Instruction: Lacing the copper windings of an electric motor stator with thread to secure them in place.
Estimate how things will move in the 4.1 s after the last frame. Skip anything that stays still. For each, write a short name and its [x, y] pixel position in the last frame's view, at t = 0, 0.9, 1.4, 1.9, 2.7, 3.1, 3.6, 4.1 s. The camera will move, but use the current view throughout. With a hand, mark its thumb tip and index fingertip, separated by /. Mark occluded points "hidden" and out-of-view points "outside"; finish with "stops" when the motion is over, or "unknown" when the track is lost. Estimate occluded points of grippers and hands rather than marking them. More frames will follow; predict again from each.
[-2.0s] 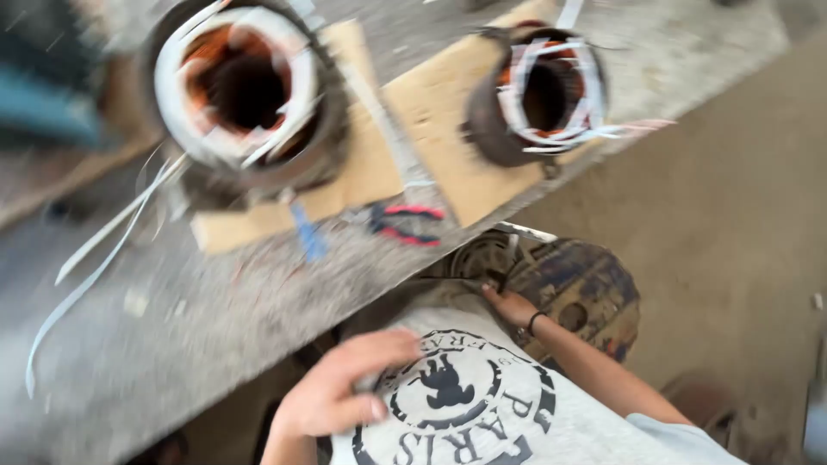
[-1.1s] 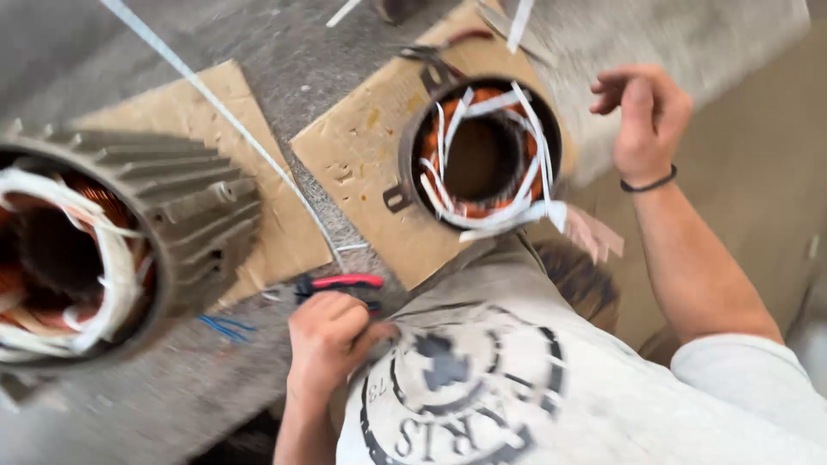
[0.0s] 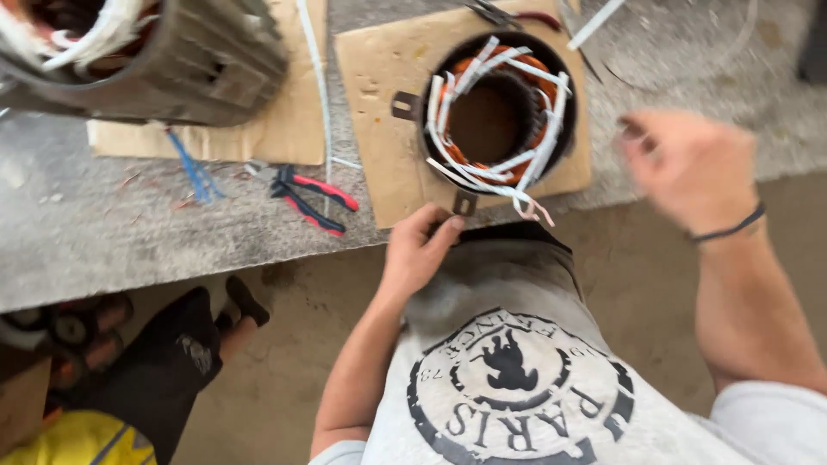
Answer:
left hand: [457, 220]/[452, 233] [430, 172]/[428, 203] [402, 202]/[393, 231] [344, 301]/[338, 304] [407, 271]/[408, 269] [472, 245]/[458, 261] [625, 227]/[642, 225] [704, 144]/[714, 134]
right hand: [632, 132]/[622, 119] [619, 185]/[630, 191] [634, 135]/[643, 164] [507, 239]/[502, 213] [583, 323]/[594, 313] [553, 268]/[561, 264] [579, 216]/[585, 216] [747, 215]/[752, 227]

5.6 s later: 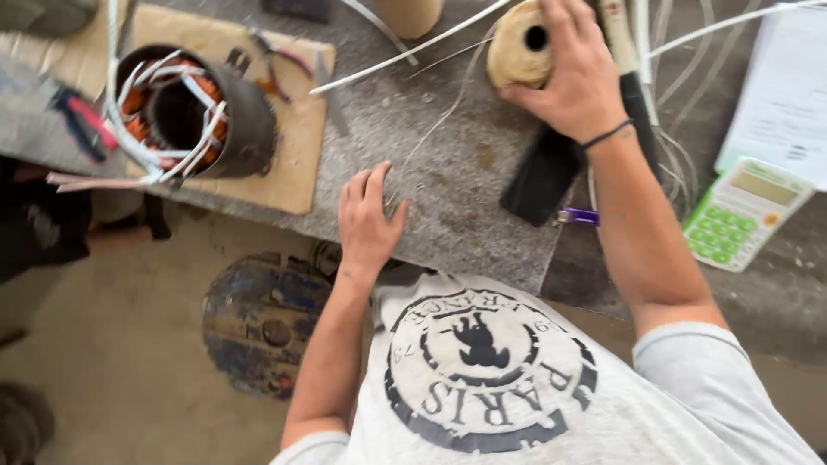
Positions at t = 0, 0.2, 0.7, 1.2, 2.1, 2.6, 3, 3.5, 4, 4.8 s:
spool of cream lacing thread: [523, 46] [526, 55] [523, 175] [486, 162] [442, 151] stops
thin copper wire loop needle: [392, 200] [369, 211] [305, 242] [266, 245] [340, 263] [380, 260] [389, 253] [386, 244] stops
left hand: [406, 196]/[387, 165] [408, 200]/[404, 194] [307, 245]/[311, 241] [265, 248]/[267, 243] [339, 275]/[346, 241] [375, 269]/[377, 263] [386, 262]/[387, 260] [381, 248]/[382, 241] [382, 244]/[383, 239] [387, 249]/[386, 245]
right hand: [504, 91]/outside [506, 86]/[559, 14] [512, 222]/[559, 138] [470, 189]/[505, 135] [357, 262]/[357, 257] [389, 263]/[397, 257] [401, 255]/[401, 235] [402, 250]/[409, 242] [387, 246]/[390, 238] [392, 242]/[401, 228]

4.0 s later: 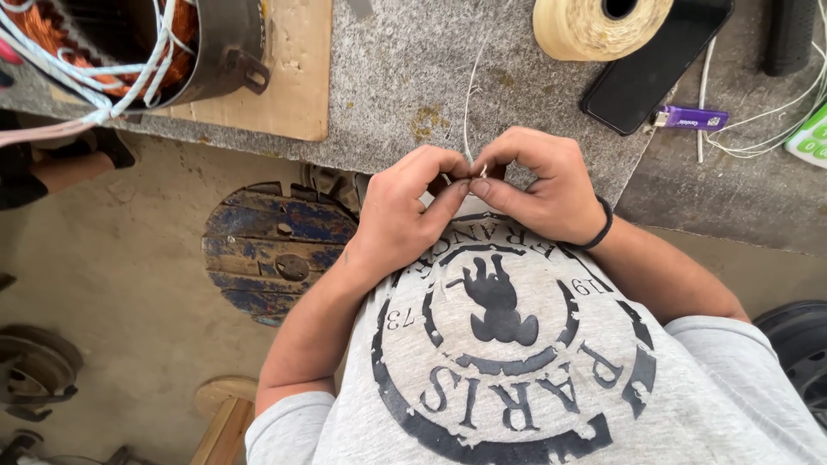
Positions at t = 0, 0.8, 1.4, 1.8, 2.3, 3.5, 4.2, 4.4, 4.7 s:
thin copper wire loop needle: [470, 178] [468, 175] [465, 175] [472, 169] [467, 167] [466, 161] [461, 171] [459, 168] [462, 164]
right hand: [472, 180]/[476, 169] [479, 175]/[492, 154] [473, 169]/[480, 166] [478, 163]/[484, 164] [478, 163]/[481, 159] [480, 154]/[486, 147] [481, 149]/[497, 140] stops

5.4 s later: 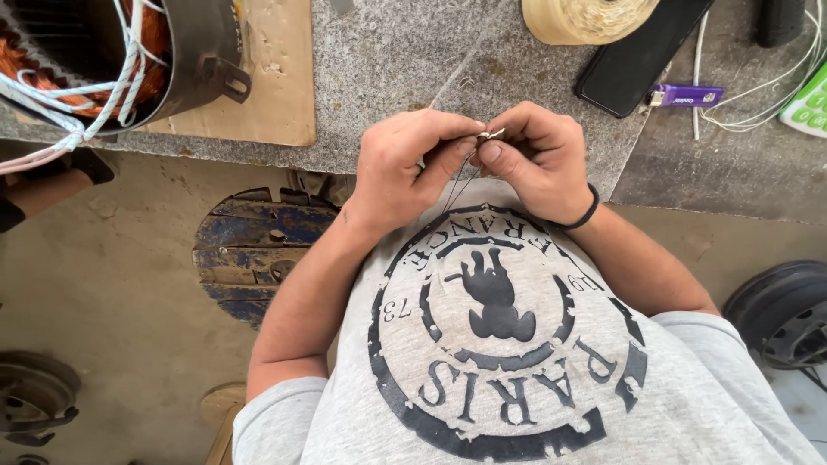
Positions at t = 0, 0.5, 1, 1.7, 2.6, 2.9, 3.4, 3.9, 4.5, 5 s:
thin copper wire loop needle: [461, 181] [467, 185] [482, 187] [470, 157] [509, 181] [506, 183] [464, 161] [466, 155] [468, 155] [481, 177]
left hand: [475, 139]/[483, 129] [465, 153]/[476, 149] [460, 142]/[464, 134] [440, 131]/[436, 136] [442, 131]/[439, 133] [456, 146]/[447, 137] [456, 144]/[446, 144] [448, 141]/[446, 144] [453, 147]/[452, 146] [459, 147]/[462, 141]
right hand: [480, 147]/[482, 141] [486, 140]/[488, 140] [476, 140]/[474, 141] [487, 178]/[488, 175] [472, 147]/[469, 143] [471, 146]/[469, 142] [462, 156]/[455, 154] [468, 149]/[475, 146] [475, 148]/[479, 150] [483, 145]/[472, 150]

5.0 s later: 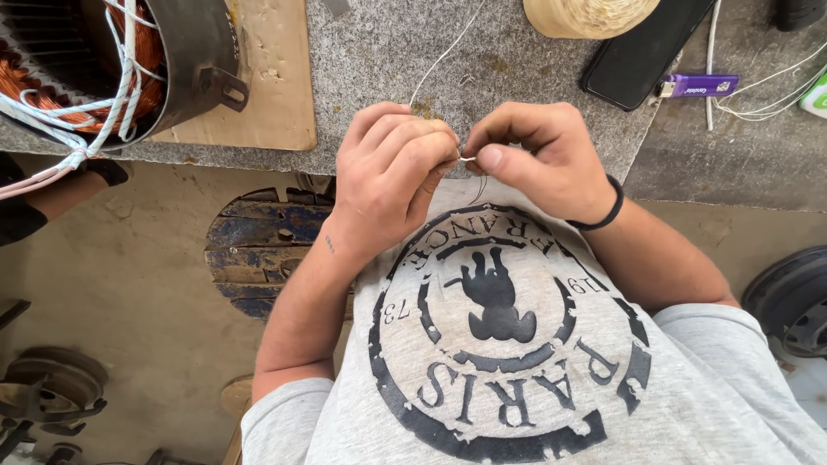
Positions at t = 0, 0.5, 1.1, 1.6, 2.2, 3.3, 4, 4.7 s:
thin copper wire loop needle: [479, 183] [474, 187] [478, 192] [475, 192] [465, 154] [479, 185] [469, 185] [448, 190]
left hand: [454, 155]/[458, 148] [453, 153]/[456, 145] [471, 169]/[470, 168] [457, 158]/[465, 161] [462, 158]/[454, 154] [462, 158]/[462, 152] [449, 154]/[459, 147] [452, 157]/[461, 159]
right hand: [481, 150]/[471, 154] [470, 159]/[472, 152] [484, 150]/[486, 143] [480, 146]/[484, 141] [489, 140]/[477, 141] [484, 152]/[480, 155] [471, 155]/[482, 155] [462, 139]/[467, 139]

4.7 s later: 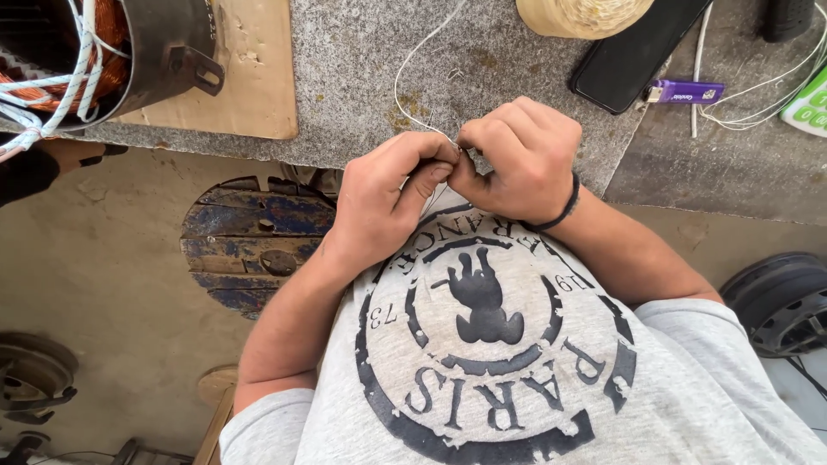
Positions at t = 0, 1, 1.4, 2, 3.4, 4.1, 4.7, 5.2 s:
thin copper wire loop needle: [439, 191] [463, 175] [475, 186] [459, 185] [443, 170] [440, 216] [426, 259] [434, 255]
left hand: [445, 158]/[454, 160] [455, 153]/[461, 146] [452, 158]/[463, 164] [449, 160]/[456, 162] [432, 162]/[440, 155] [414, 194]/[438, 212] [439, 255]/[453, 249] [441, 240]/[446, 244]
right hand: [455, 139]/[460, 139] [463, 182]/[463, 165] [475, 175]/[466, 172] [473, 171]/[464, 173] [451, 162]/[443, 150] [451, 215]/[453, 220] [494, 230]/[502, 233] [521, 199]/[515, 198]

